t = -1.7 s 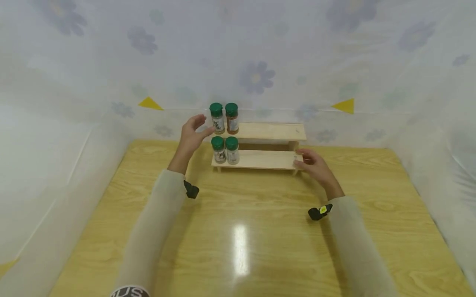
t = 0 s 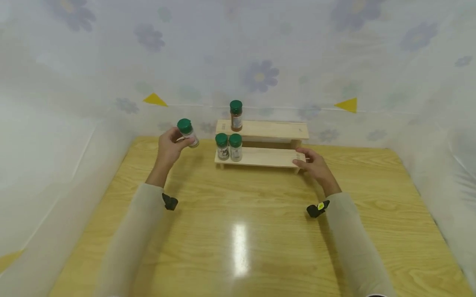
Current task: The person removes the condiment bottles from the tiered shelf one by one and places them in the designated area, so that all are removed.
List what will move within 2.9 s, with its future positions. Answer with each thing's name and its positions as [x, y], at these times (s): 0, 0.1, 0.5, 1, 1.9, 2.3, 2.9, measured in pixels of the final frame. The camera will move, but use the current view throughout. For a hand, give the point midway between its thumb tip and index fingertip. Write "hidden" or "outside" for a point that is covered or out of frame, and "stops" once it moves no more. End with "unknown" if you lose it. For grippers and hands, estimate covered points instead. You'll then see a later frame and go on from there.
green-capped bottle of beige seasoning: [188, 133] [183, 138] [176, 158] [182, 175] stops
left hand: [194, 134] [190, 139] [183, 159] [187, 176] [186, 175] [180, 147] [211, 110]

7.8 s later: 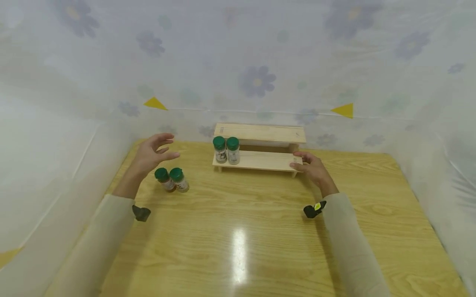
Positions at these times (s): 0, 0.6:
left hand: [178, 144] [219, 140]

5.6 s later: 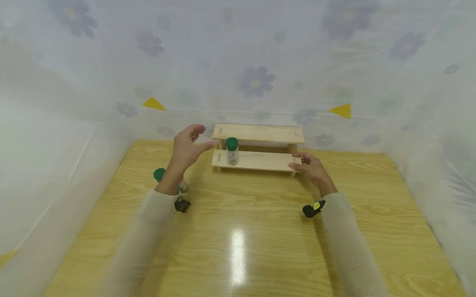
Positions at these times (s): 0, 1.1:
left hand: [213, 135] [239, 150]

